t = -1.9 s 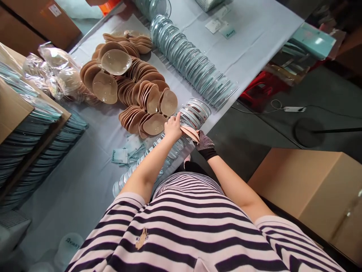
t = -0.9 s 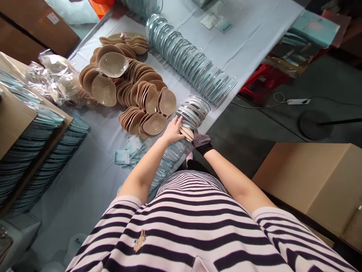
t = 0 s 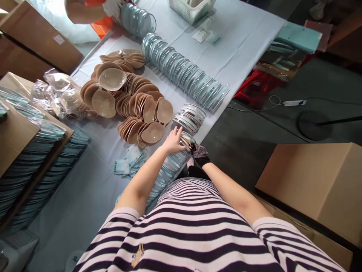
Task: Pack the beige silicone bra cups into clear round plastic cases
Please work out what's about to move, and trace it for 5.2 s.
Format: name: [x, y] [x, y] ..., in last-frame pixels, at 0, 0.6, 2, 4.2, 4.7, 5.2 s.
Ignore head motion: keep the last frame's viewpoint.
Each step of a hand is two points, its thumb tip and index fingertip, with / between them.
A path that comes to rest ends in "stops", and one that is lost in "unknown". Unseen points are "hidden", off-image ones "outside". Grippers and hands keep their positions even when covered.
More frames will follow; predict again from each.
beige silicone bra cup pair: hidden hidden hidden [153, 154] [169, 159] [167, 165]
left hand: [186, 149]/[182, 128] [183, 140]/[180, 128] [180, 141]/[177, 128] [142, 147]/[146, 143] [159, 159]/[161, 162] [160, 161]/[162, 164]
right hand: [191, 147]/[190, 146] [187, 146]/[187, 146] [182, 147]/[182, 145] [142, 146]/[143, 145] [162, 153]/[163, 154] [158, 156]/[160, 157]

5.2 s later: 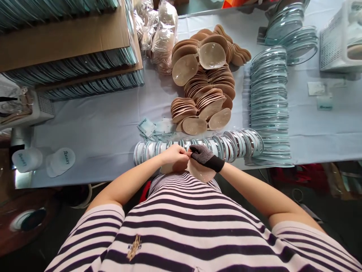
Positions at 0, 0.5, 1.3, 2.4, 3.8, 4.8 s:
beige silicone bra cup pair: [189, 166] [193, 164] [190, 170] [181, 164] [150, 142] [214, 168]
small white and teal packet: hidden hidden hidden hidden [162, 122] [212, 165]
left hand: [188, 158]/[185, 161] [192, 160]/[190, 163] [191, 165]/[190, 166] [185, 147]/[183, 149] [142, 135]/[150, 135] [213, 164]/[213, 157]

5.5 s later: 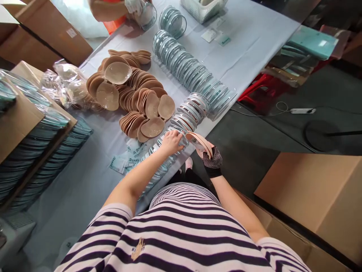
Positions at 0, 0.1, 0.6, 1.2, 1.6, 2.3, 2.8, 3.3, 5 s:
beige silicone bra cup pair: [200, 144] [202, 143] [190, 150] [182, 141] [182, 141] hidden hidden hidden hidden
left hand: [183, 146]/[183, 136] [183, 146]/[182, 138] [180, 142]/[180, 138] [181, 146]/[176, 124] [182, 147]/[178, 126] [182, 148]/[180, 128] [182, 143]/[182, 138] [179, 144]/[182, 143] unknown
right hand: [206, 150]/[206, 143] [207, 150]/[208, 143] [195, 156]/[195, 148] [186, 144]/[187, 139] [183, 143]/[186, 137] [185, 146]/[185, 144] [187, 149]/[184, 149] unknown

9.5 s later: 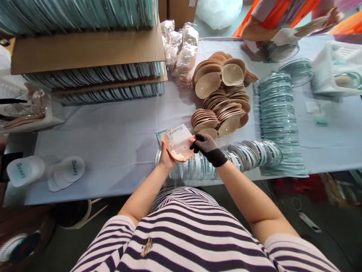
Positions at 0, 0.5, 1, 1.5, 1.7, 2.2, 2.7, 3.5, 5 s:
beige silicone bra cup pair: [179, 148] [200, 167] [222, 180] [233, 187] [238, 190] [220, 186] [220, 178] [221, 171] hidden
small white and teal packet: [180, 138] [201, 166] [223, 181] hidden hidden hidden hidden hidden hidden
left hand: [165, 139]/[175, 134] [195, 161]/[195, 157] [218, 177]/[216, 172] [220, 171]/[222, 170] [220, 173]/[223, 169] [216, 171]/[219, 169] [216, 175]/[226, 166] [217, 177]/[225, 157] [223, 173]/[228, 165]
right hand: [189, 137]/[192, 142] [211, 181]/[224, 163] [226, 193]/[221, 181] unknown

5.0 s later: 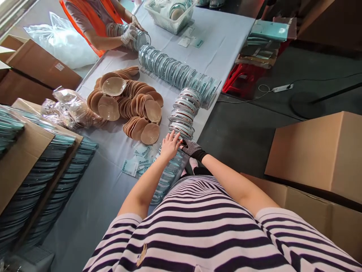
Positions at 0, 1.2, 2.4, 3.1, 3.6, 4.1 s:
left hand: [180, 142]/[179, 133] [181, 146]/[185, 130] [175, 109]/[173, 105] [176, 105]/[178, 108] [178, 105]/[178, 110] [177, 103]/[178, 106]
right hand: [181, 146]/[179, 142] [184, 108]/[186, 99] [178, 109]/[175, 104] [187, 112]/[188, 114] [182, 108]/[183, 112] [175, 109]/[175, 110]

